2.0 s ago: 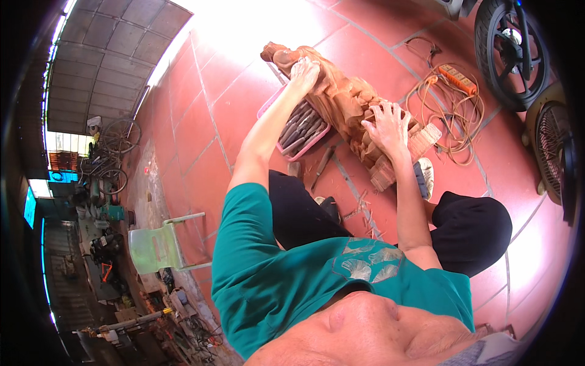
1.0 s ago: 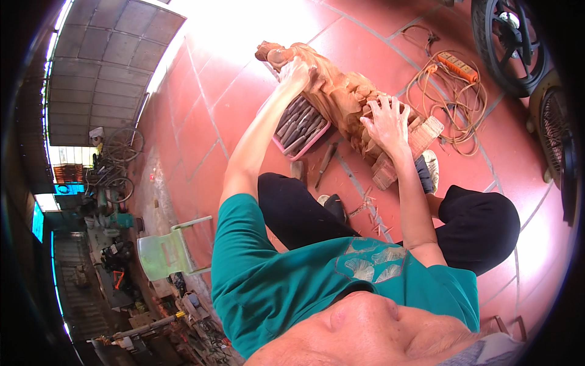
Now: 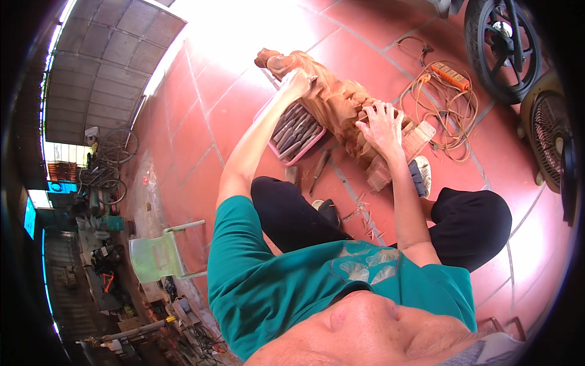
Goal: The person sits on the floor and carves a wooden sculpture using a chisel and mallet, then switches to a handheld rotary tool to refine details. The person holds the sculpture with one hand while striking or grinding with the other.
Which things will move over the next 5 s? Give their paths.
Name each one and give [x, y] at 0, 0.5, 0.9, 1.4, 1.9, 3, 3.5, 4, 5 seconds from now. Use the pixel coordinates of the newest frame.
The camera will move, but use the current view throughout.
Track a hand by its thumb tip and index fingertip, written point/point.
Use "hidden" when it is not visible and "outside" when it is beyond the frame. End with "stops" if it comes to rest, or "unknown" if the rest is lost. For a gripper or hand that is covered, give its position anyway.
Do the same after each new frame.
small folded piece of sandpaper: [314, 79] [315, 73] [295, 83] [293, 87] [302, 81] [289, 80] [299, 84] [291, 88] [296, 85]
left hand: [311, 75]/[307, 78] [308, 69]/[306, 74] [289, 87]/[295, 83] [289, 93]/[293, 88] [296, 89]/[301, 83] [288, 83]/[287, 79] [299, 88]/[297, 83] [290, 86]/[290, 86] [292, 90]/[294, 85]
right hand: [359, 123]/[368, 110] [360, 123]/[367, 109] [359, 123]/[366, 109] [360, 123]/[367, 110] [363, 122]/[369, 109] [370, 122]/[374, 108] [372, 120]/[376, 106] [369, 121]/[374, 107] [367, 121]/[371, 107]

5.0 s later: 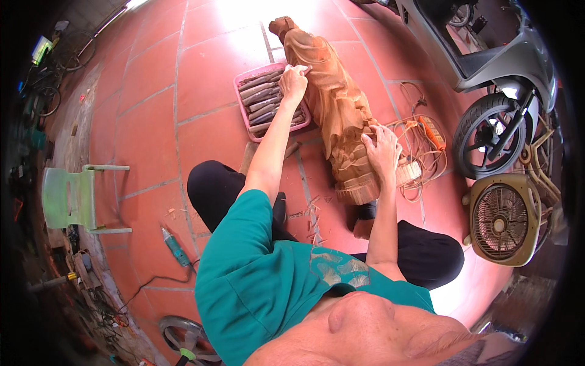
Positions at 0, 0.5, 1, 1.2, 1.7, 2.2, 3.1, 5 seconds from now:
small folded piece of sandpaper: [308, 69] [321, 69] [293, 58] [293, 51] [306, 59] [300, 58] [324, 62] [298, 64]
left hand: [302, 71]/[306, 68] [313, 72]/[319, 67] [291, 62]/[291, 59] [289, 53]/[290, 51] [300, 62]/[307, 58] [295, 60]/[298, 58] [318, 62]/[322, 60] [300, 63]/[297, 64]

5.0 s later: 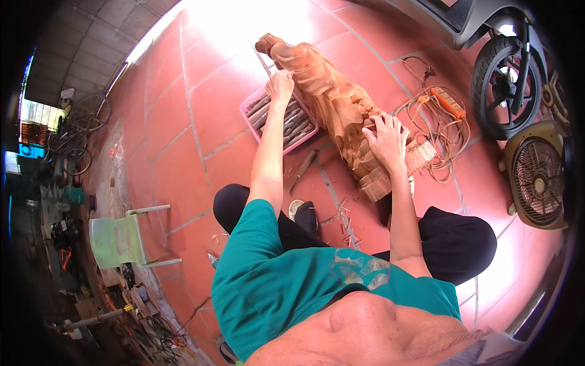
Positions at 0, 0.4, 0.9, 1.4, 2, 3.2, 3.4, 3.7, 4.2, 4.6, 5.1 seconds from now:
small folded piece of sandpaper: [292, 73] [309, 63] [290, 70] [277, 63] [281, 56] [299, 51] [315, 48] hidden hidden hidden hidden
left hand: [293, 72]/[291, 73] [304, 63]/[306, 62] [290, 69]/[289, 71] [278, 65]/[277, 66] [278, 59]/[282, 55] [292, 52]/[296, 52] [302, 49]/[304, 50] [306, 44]/[304, 44] [300, 45]/[297, 47] [301, 50]/[303, 51] [301, 47]/[299, 47]

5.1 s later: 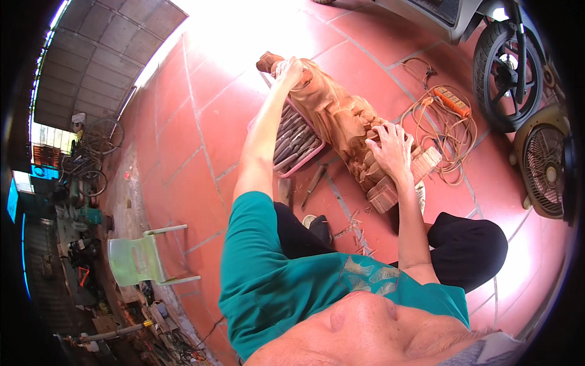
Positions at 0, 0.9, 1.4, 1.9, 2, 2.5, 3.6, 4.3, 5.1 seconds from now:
small folded piece of sandpaper: hidden [309, 79] hidden hidden hidden hidden [351, 136] [310, 98] [309, 105]
left hand: [302, 65]/[300, 65] [305, 80]/[303, 81] [310, 103]/[307, 103] [319, 92]/[324, 84] [307, 92]/[313, 80] [312, 112]/[314, 109] [347, 143]/[344, 136] [312, 103]/[308, 99] [315, 111]/[311, 104]
right hand: [372, 142]/[379, 129] [374, 140]/[381, 128] [381, 131]/[385, 119] [386, 114]/[390, 106] [385, 111]/[389, 103] [385, 99]/[389, 92] [387, 133]/[388, 117] [390, 144]/[391, 127] [386, 144]/[387, 126]

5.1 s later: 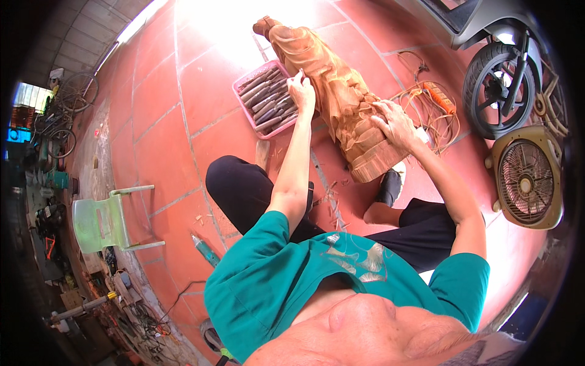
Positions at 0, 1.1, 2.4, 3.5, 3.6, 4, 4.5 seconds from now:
small folded piece of sandpaper: [301, 72] [303, 78] [327, 68] [309, 82] [311, 83] stops
left hand: [306, 79]/[303, 71] [308, 81]/[307, 76] [325, 77]/[327, 69] [306, 81]/[305, 83] [308, 80]/[306, 83] [313, 83]/[312, 83] [314, 92]/[314, 94]

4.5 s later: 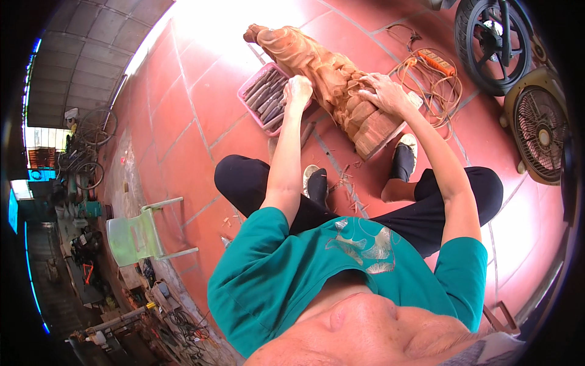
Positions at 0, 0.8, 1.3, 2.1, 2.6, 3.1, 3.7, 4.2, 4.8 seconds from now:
small folded piece of sandpaper: [303, 74] [302, 75] [302, 86] [313, 76] [313, 76] [318, 82] [318, 86] [313, 80] [326, 83]
left hand: [306, 84]/[307, 85] [301, 78]/[300, 76] [299, 87]/[302, 83] [311, 78]/[312, 75] [312, 79]/[314, 78] [317, 84]/[320, 84] [315, 89]/[315, 88] [314, 86]/[313, 84] [323, 86]/[321, 82]

